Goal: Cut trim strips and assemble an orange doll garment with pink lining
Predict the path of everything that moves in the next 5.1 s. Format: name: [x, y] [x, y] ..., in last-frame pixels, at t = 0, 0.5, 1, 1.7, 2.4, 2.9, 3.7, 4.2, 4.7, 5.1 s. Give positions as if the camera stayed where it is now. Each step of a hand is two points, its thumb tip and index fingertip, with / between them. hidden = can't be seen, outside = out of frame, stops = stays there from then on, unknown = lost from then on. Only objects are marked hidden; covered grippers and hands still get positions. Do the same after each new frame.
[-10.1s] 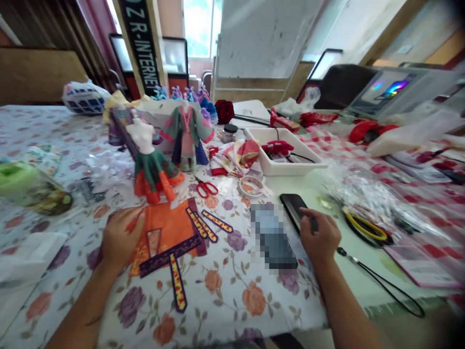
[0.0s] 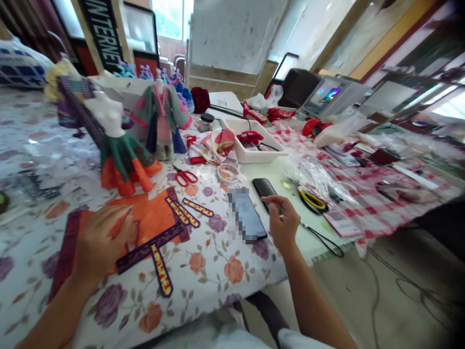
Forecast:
long dark purple trim strip: [151, 245] [151, 245] [144, 248] [156, 224] [126, 225] [135, 224] [136, 228] hidden hidden hidden
long yellow patterned pointed strip: [161, 270] [161, 270] [161, 270] [161, 270] [161, 270] [161, 270] [161, 270] [165, 284] hidden hidden
left hand: [131, 217]/[135, 212] [113, 220]/[122, 214] [126, 233]/[133, 225] [135, 229]/[140, 226] [94, 233]/[98, 231] [126, 238]/[129, 213] [116, 231]/[120, 213] [165, 291]/[169, 274] [193, 196]/[195, 198] [192, 190]/[195, 188]
right hand: [271, 203]/[265, 199] [175, 232]/[173, 228] [166, 242]/[166, 242] [179, 230]/[178, 229] [158, 217]/[155, 206] [146, 229]/[143, 211] [157, 219]/[156, 221] [206, 211]/[206, 213] [192, 215]/[194, 211] [203, 195]/[200, 195]

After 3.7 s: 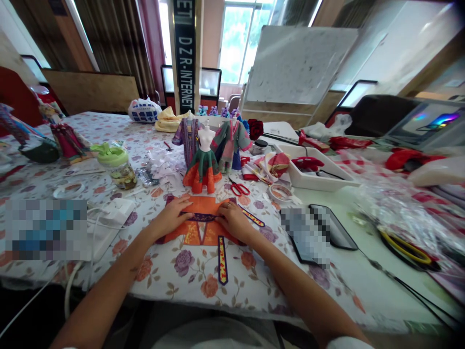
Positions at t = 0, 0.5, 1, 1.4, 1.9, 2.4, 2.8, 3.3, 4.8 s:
short yellow patterned pointed strip: [241, 217] [241, 217] [241, 217] [241, 217] [252, 226] [240, 224] [242, 209] [259, 204] hidden
left hand: [193, 213]/[194, 203] [224, 270]/[227, 260] [253, 202]/[254, 204] [249, 199]/[250, 199] [244, 223]/[241, 222] [233, 220]/[229, 220] [240, 210]/[236, 211] [252, 204]/[251, 203] [163, 209]/[165, 207]
right hand: [219, 215]/[218, 217] [261, 219]/[260, 222] [246, 221]/[247, 218] [257, 206]/[254, 206] [254, 219]/[250, 215] [253, 216]/[248, 214] [252, 210]/[250, 204] [266, 208]/[261, 203] [237, 220]/[239, 220]

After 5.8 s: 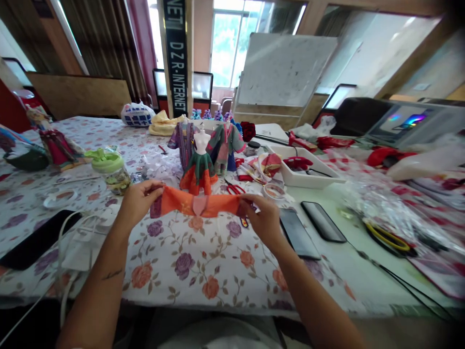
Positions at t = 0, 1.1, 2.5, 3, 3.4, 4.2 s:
orange doll garment with purple cuffs: [199, 204] [205, 237] [207, 233] [208, 232] [208, 231] [211, 249]
left hand: [165, 195]/[166, 191] [172, 216]/[173, 210] [198, 235]/[202, 233] [195, 237]/[199, 236] [192, 238]/[197, 237] [185, 251]/[193, 248]
right hand: [239, 204]/[236, 204] [245, 223]/[244, 219] [226, 233]/[223, 233] [221, 249]/[215, 248] [218, 254]/[211, 253] [231, 262]/[224, 257]

